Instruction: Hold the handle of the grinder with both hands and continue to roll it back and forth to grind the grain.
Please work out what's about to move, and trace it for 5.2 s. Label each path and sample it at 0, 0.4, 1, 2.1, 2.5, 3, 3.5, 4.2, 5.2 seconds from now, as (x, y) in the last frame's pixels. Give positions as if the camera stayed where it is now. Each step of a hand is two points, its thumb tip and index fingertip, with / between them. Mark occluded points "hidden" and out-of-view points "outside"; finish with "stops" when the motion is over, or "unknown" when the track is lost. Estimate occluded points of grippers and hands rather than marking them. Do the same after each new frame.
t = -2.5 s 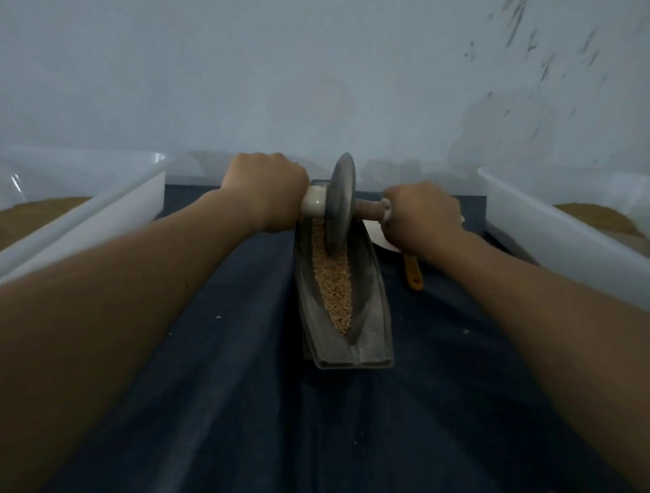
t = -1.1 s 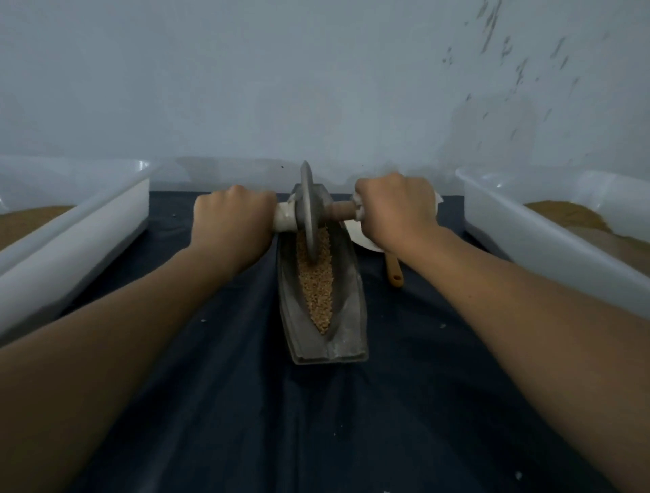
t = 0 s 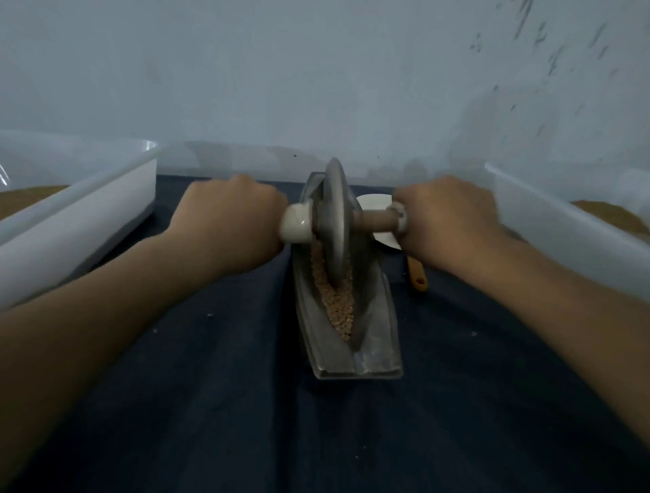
metal grinding wheel with handles: (336, 221) (339, 232) (337, 219) (337, 198) (351, 244) (346, 233) (336, 200) (330, 205) (339, 241)
left hand: (274, 226)/(266, 222) (267, 243)/(261, 233) (276, 225)/(269, 219) (281, 194)/(279, 190) (254, 246)/(261, 230) (274, 232)/(271, 222) (282, 195)/(281, 193) (276, 209)/(270, 206) (261, 249)/(254, 240)
right hand: (409, 220)/(414, 223) (416, 243)/(429, 243) (407, 231)/(413, 233) (394, 209)/(389, 212) (421, 264)/(433, 256) (407, 243)/(419, 241) (391, 211)/(392, 211) (397, 207)/(395, 208) (428, 265)/(436, 253)

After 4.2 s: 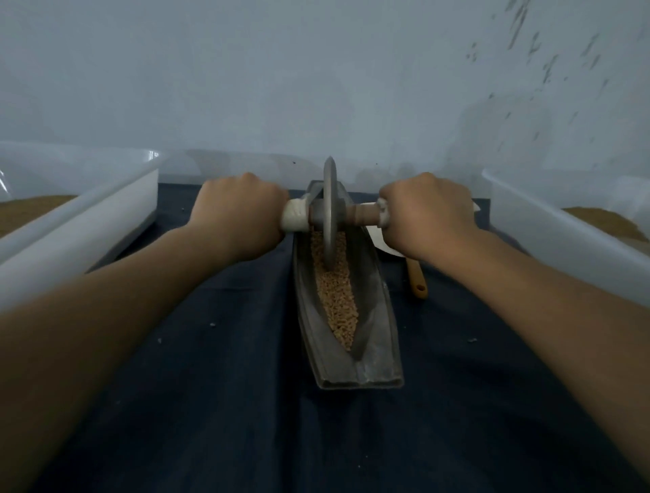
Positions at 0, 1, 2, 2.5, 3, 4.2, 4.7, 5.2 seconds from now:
metal grinding wheel with handles: (330, 213) (340, 250) (335, 210) (337, 222) (349, 253) (343, 237) (341, 210) (335, 239)
left hand: (277, 218)/(271, 215) (263, 258)/(256, 250) (276, 205)/(278, 204) (272, 219)/(269, 217) (256, 270)/(251, 255) (279, 238)/(271, 232) (278, 200)/(277, 199) (274, 248)/(262, 239)
right hand: (396, 216)/(394, 216) (427, 273)/(435, 262) (394, 214)/(388, 215) (396, 223)/(397, 223) (428, 273)/(435, 258) (404, 252)/(416, 249) (392, 222)/(388, 222) (415, 243)/(411, 238)

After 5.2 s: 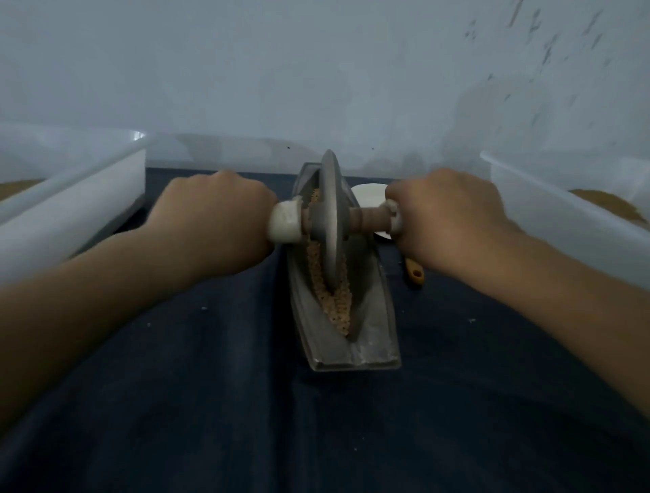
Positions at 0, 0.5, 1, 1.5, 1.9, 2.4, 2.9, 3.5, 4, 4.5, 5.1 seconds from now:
metal grinding wheel with handles: (330, 221) (339, 236) (331, 208) (334, 198) (344, 236) (330, 219) (332, 190) (331, 192) (332, 211) (337, 237) (334, 214)
left hand: (267, 230)/(255, 221) (258, 241)/(240, 234) (279, 218)/(263, 207) (273, 194)/(272, 190) (247, 242)/(239, 233) (253, 226)/(246, 225) (267, 184)/(267, 185) (271, 188)/(271, 187) (263, 210)/(262, 212) (251, 246)/(239, 234) (258, 223)/(253, 217)
right hand: (412, 224)/(408, 219) (430, 256)/(435, 244) (397, 215)/(400, 211) (390, 205)/(392, 208) (427, 261)/(437, 245) (410, 223)/(415, 222) (390, 198)/(385, 198) (388, 200)/(383, 198) (390, 214)/(392, 208) (417, 259)/(423, 237) (399, 228)/(407, 224)

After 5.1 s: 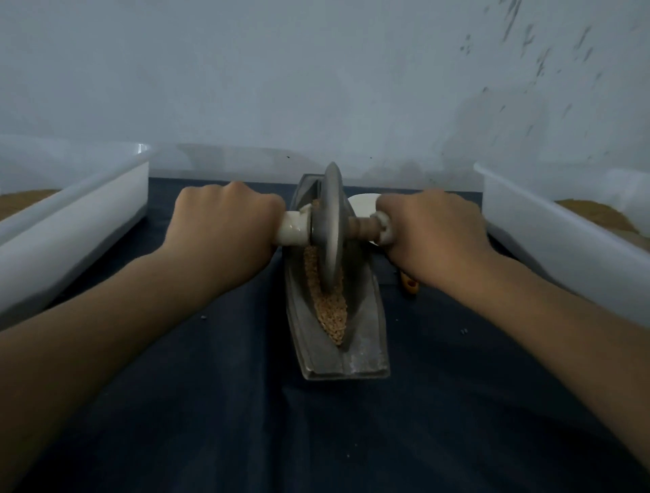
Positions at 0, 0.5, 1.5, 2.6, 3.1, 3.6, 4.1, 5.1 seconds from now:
metal grinding wheel with handles: (331, 226) (332, 209) (337, 244) (328, 206) (326, 211) (339, 243) (340, 240) (327, 209)
left hand: (257, 233)/(252, 229) (269, 199)/(272, 199) (250, 253)/(241, 240) (271, 202)/(270, 203) (264, 209)/(262, 212) (247, 246)/(249, 235) (262, 243)/(260, 235) (270, 216)/(267, 210)
right hand: (394, 239)/(402, 235) (378, 215)/(378, 214) (408, 264)/(416, 254) (381, 216)/(379, 214) (381, 216)/(378, 212) (406, 264)/(411, 249) (400, 256)/(413, 251) (384, 214)/(379, 211)

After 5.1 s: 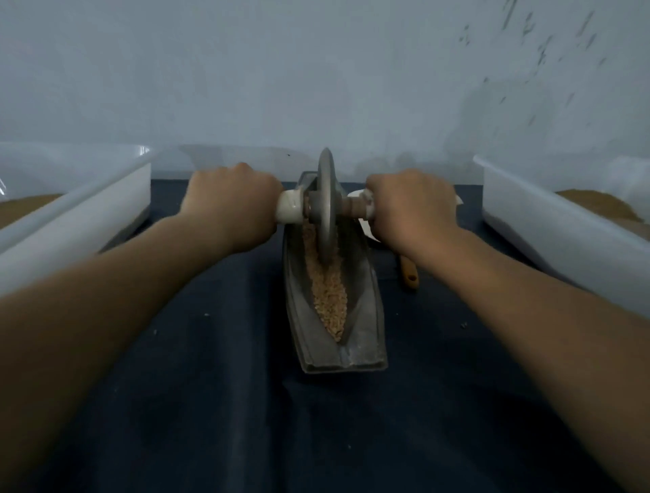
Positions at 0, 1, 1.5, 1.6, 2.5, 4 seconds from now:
metal grinding wheel with handles: (326, 205) (337, 243) (326, 215) (336, 239) (330, 227) (332, 205)
left hand: (270, 214)/(267, 208) (253, 258)/(248, 244) (263, 223)/(258, 219) (249, 246)/(249, 233) (265, 227)/(259, 222) (269, 198)/(270, 195)
right hand: (382, 210)/(378, 206) (410, 258)/(417, 244) (382, 222)/(383, 216) (400, 248)/(407, 239) (384, 228)/(388, 221) (373, 211)/(374, 207)

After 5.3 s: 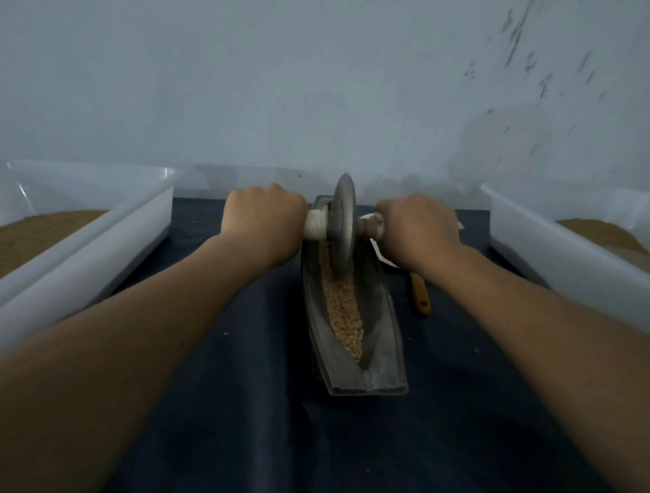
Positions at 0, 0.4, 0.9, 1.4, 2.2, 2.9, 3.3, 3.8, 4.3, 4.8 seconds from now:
metal grinding wheel with handles: (343, 225) (364, 265) (352, 263) (336, 233) (351, 260) (357, 268) (338, 234) (341, 235) (357, 267) (349, 260)
left hand: (288, 223)/(289, 222) (267, 259)/(275, 252) (278, 268)/(270, 256) (286, 238)/(279, 241) (275, 269)/(271, 259) (267, 271)/(274, 259) (288, 232)/(285, 233) (289, 233)/(285, 231) (276, 277)/(262, 261) (277, 269)/(266, 259)
right hand: (386, 233)/(387, 231) (408, 277)/(419, 272) (419, 279)/(424, 268) (396, 239)/(393, 235) (412, 272)/(420, 264) (418, 287)/(431, 279) (387, 236)/(387, 233) (389, 241)/(390, 237) (421, 292)/(427, 278) (405, 278)/(422, 271)

